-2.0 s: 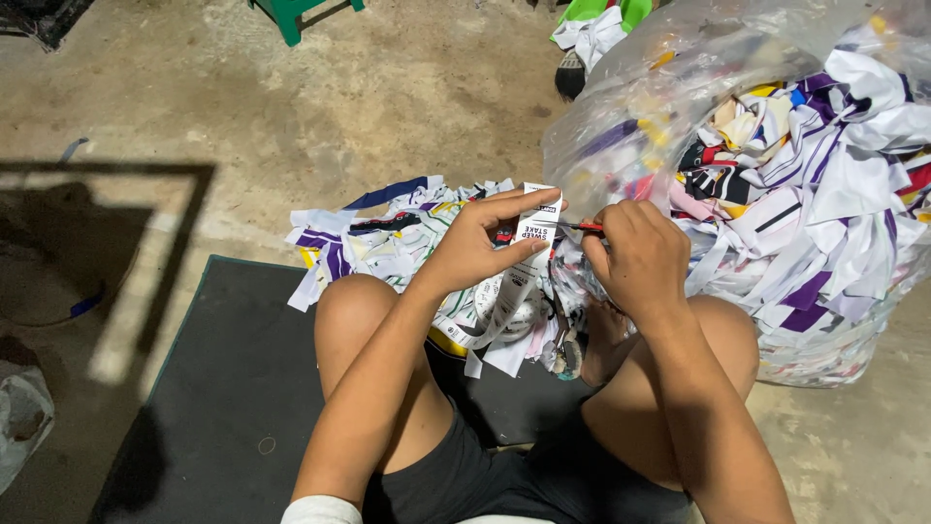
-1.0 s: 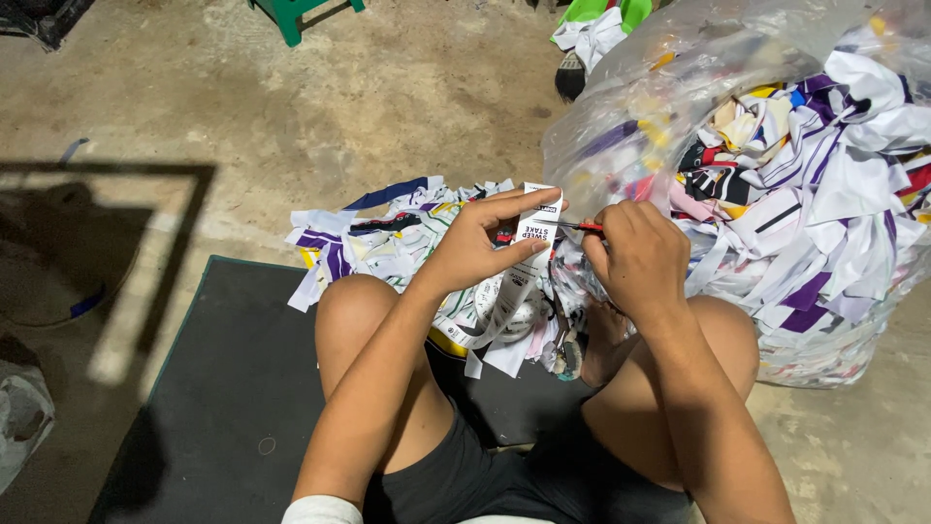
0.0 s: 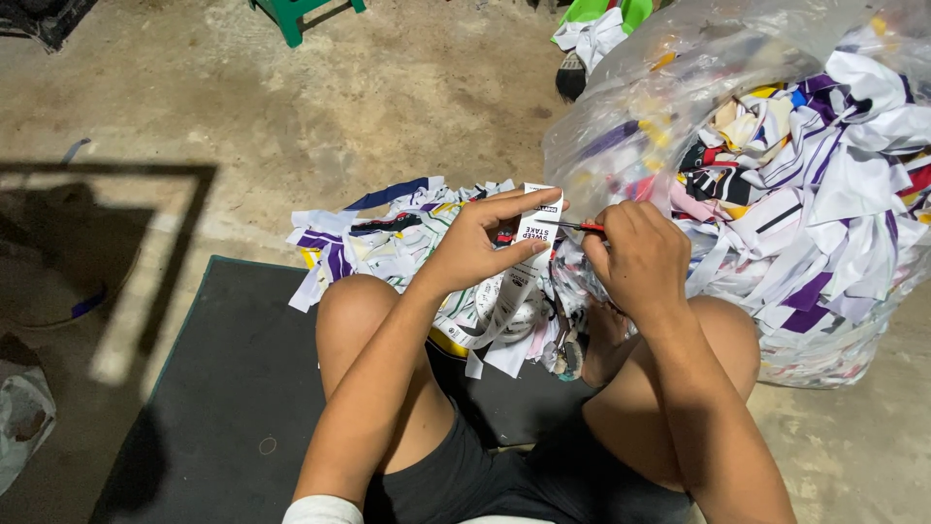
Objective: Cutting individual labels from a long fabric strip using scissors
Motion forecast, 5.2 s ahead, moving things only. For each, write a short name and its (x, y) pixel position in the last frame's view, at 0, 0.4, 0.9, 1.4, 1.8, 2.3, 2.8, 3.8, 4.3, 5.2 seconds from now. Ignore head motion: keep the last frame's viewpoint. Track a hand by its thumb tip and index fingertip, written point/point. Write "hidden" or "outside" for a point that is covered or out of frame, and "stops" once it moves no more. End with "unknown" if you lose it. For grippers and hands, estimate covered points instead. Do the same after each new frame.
red and green thread snips: (588, 227) (587, 227) (579, 228) (578, 228) (587, 225) (633, 215) (614, 223) (589, 201) (578, 190) (650, 194)
long white printed label strip: (525, 266) (526, 268) (528, 268) (528, 269) (524, 268) (534, 284) (524, 280) (468, 255) (486, 254) (551, 230)
left hand: (550, 244)/(562, 188) (553, 246)/(566, 188) (551, 247)/(566, 189) (550, 247)/(564, 190) (545, 245)/(557, 188) (563, 258)/(576, 188) (550, 245)/(555, 172) (485, 207)/(472, 160) (503, 228)/(494, 172) (545, 249)/(548, 192)
right hand: (591, 225)/(606, 228) (588, 226)/(603, 228) (579, 225)/(595, 229) (577, 224)/(593, 230) (588, 225)/(601, 224) (594, 213)/(587, 213) (572, 241)/(576, 243) (508, 310)/(506, 322) (548, 202)/(538, 203) (609, 194)/(608, 191)

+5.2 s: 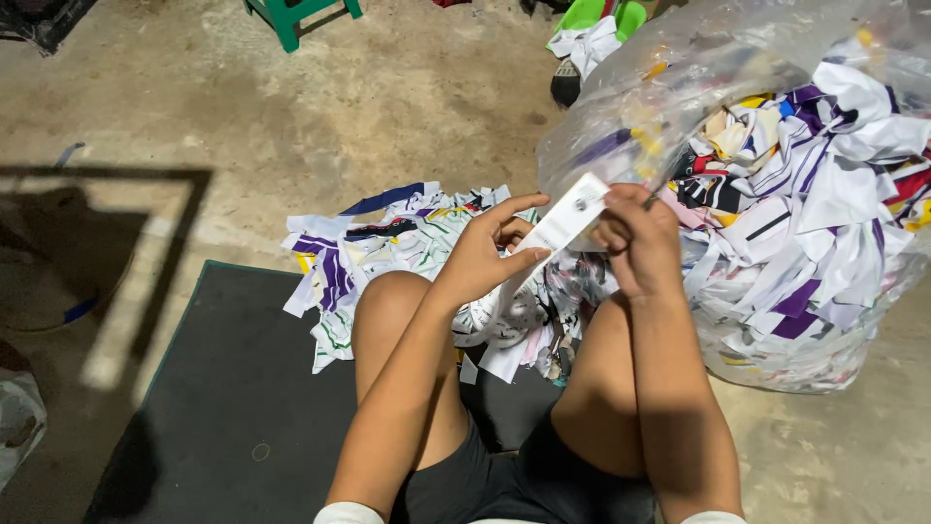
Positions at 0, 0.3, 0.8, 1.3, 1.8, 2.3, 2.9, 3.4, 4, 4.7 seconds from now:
red and green thread snips: (647, 201) (732, 217) (864, 242) (900, 270) (900, 262) (709, 215) (517, 227) (493, 261) (465, 298) (529, 257)
long white printed label strip: (550, 236) (572, 222) (558, 225) (542, 221) (511, 219) (543, 242) (492, 273) (486, 327) (440, 427) (494, 377)
left hand: (544, 254)/(547, 198) (516, 253)/(525, 196) (337, 216)/(352, 163) (241, 222)/(190, 158) (235, 126)/(205, 91) (433, 148)/(417, 121) (502, 206)/(523, 191) (481, 299)/(526, 292) (414, 494)/(498, 459) (450, 183)/(462, 191)
right hand: (607, 200)/(606, 197) (665, 192)/(671, 190) (802, 218)/(805, 246) (844, 239)/(842, 263) (851, 234)/(853, 256) (665, 208)/(665, 204) (498, 255)/(494, 237) (475, 277)/(468, 266) (468, 307)/(470, 305) (517, 285)/(539, 256)

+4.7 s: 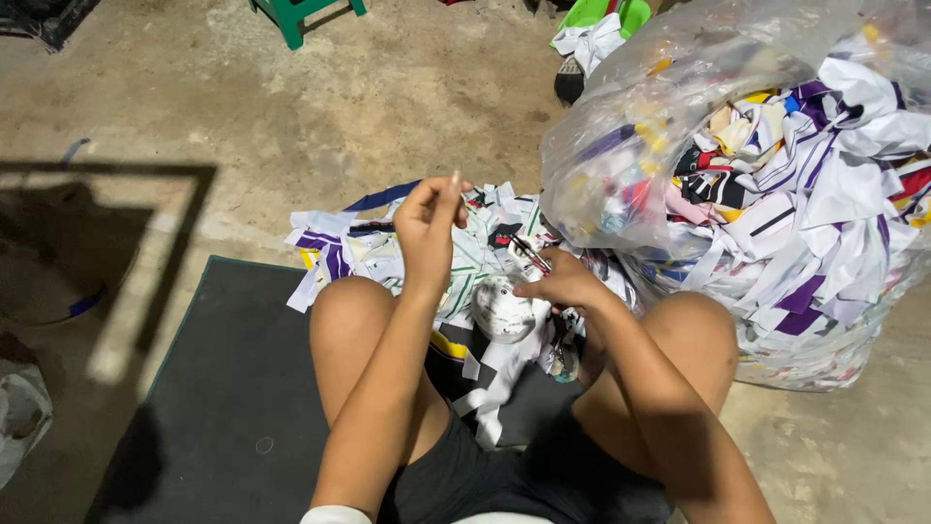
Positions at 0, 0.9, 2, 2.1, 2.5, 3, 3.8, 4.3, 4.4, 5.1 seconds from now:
red and green thread snips: (532, 256) (537, 275) (577, 228) (579, 227) (586, 220) (588, 220) (582, 226) (628, 218) (644, 203) (562, 233)
long white printed label strip: (498, 376) (510, 331) (532, 256) (533, 248) (537, 257) (530, 233) (473, 233) (403, 176) (400, 164) (536, 259)
left hand: (455, 180)/(468, 188) (520, 255)/(520, 254) (525, 228)/(524, 237) (518, 223)/(518, 233) (537, 220)/(530, 233) (555, 212)/(553, 229) (370, 186)/(381, 162) (284, 121)/(319, 104) (258, 117)/(286, 88) (550, 284)/(555, 235)
right hand: (521, 284)/(543, 255) (527, 305)/(544, 285) (542, 259)/(548, 243) (545, 260)/(551, 245) (549, 250)/(556, 236) (552, 247)/(558, 239) (552, 255)/(558, 243) (590, 238)/(596, 237) (603, 221)/(611, 225) (548, 240)/(552, 239)

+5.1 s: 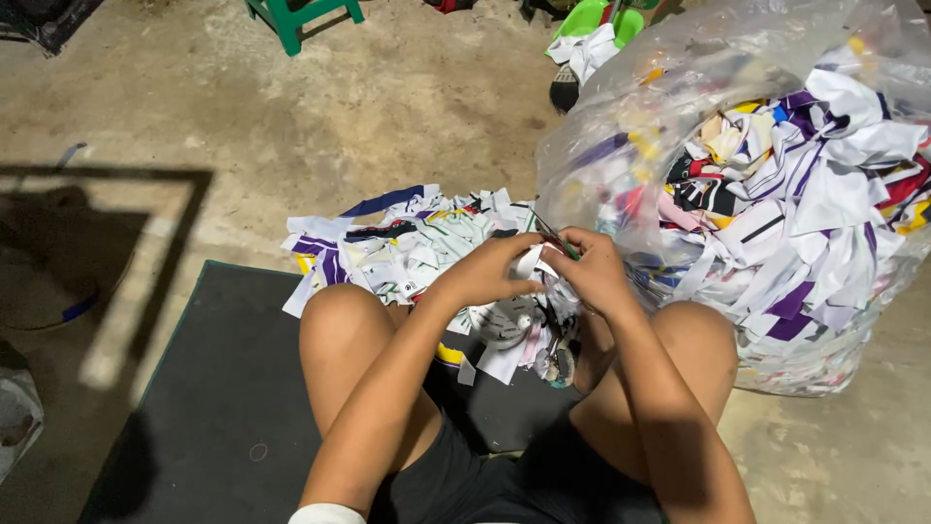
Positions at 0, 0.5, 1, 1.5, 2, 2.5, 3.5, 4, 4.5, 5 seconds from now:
red and green thread snips: (557, 239) (585, 225) (652, 217) (832, 218) (683, 224) (561, 228) (563, 228) (564, 228) (622, 213) (603, 210)
long white printed label strip: (531, 265) (529, 238) (530, 202) (585, 233) (605, 224) (535, 281) (523, 192) (529, 256) (526, 239) (539, 234)
left hand: (545, 290)/(550, 241) (517, 245)/(530, 207) (459, 212)/(478, 191) (422, 254)/(424, 249) (448, 183)/(434, 153) (539, 268)/(549, 236) (456, 147)/(441, 119) (538, 253)/(551, 217) (516, 251)/(527, 217) (529, 245)/(532, 230)
right hand: (543, 246)/(547, 245) (561, 244)/(567, 238) (616, 210)/(632, 206) (791, 211)/(787, 235) (644, 205)/(650, 212) (531, 255)/(534, 241) (639, 214)/(642, 225) (535, 253)/(544, 245) (585, 237)/(592, 230) (558, 230)/(560, 229)

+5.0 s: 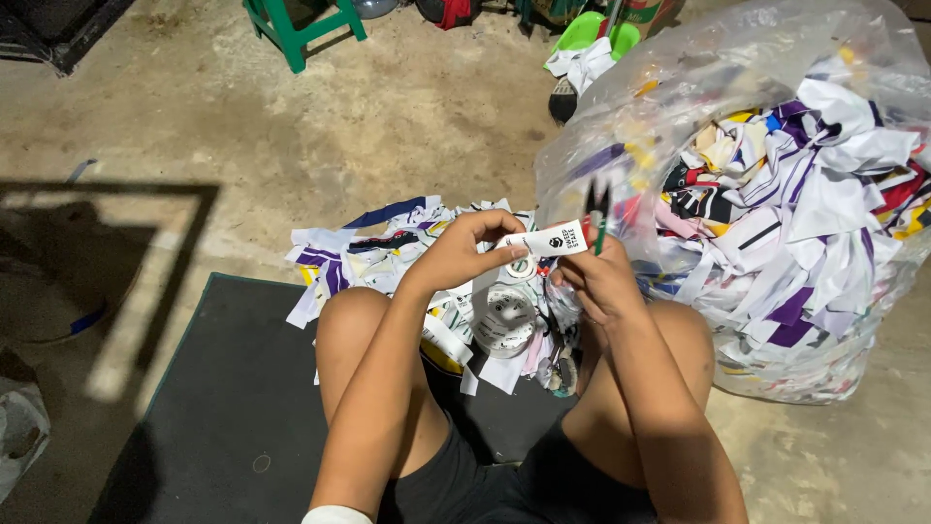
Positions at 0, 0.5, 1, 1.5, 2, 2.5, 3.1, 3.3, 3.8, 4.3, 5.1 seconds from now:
red and green thread snips: (598, 220) (615, 214) (586, 228) (566, 243) (560, 239) (558, 240) (559, 237) (568, 227) (613, 235) (652, 213) (615, 229)
long white printed label strip: (535, 243) (519, 234) (510, 263) (505, 263) (506, 266) (506, 266) (506, 267) (506, 267) (535, 275) (553, 280) (508, 279)
left hand: (525, 254)/(528, 239) (518, 245)/(520, 227) (528, 232)/(530, 228) (523, 230)/(531, 221) (531, 230)/(540, 221) (529, 236)/(540, 225) (531, 234)/(542, 221) (531, 232)/(540, 221) (553, 258)/(560, 219) (551, 292)/(572, 260) (525, 248)/(537, 212)
right hand: (554, 240)/(557, 239) (564, 228)/(563, 219) (540, 245)/(546, 239) (564, 250)/(560, 229) (563, 250)/(559, 231) (561, 248)/(558, 236) (565, 245)/(559, 235) (576, 239)/(567, 230) (579, 237)/(583, 237) (612, 228)/(613, 227) (604, 243)/(605, 230)

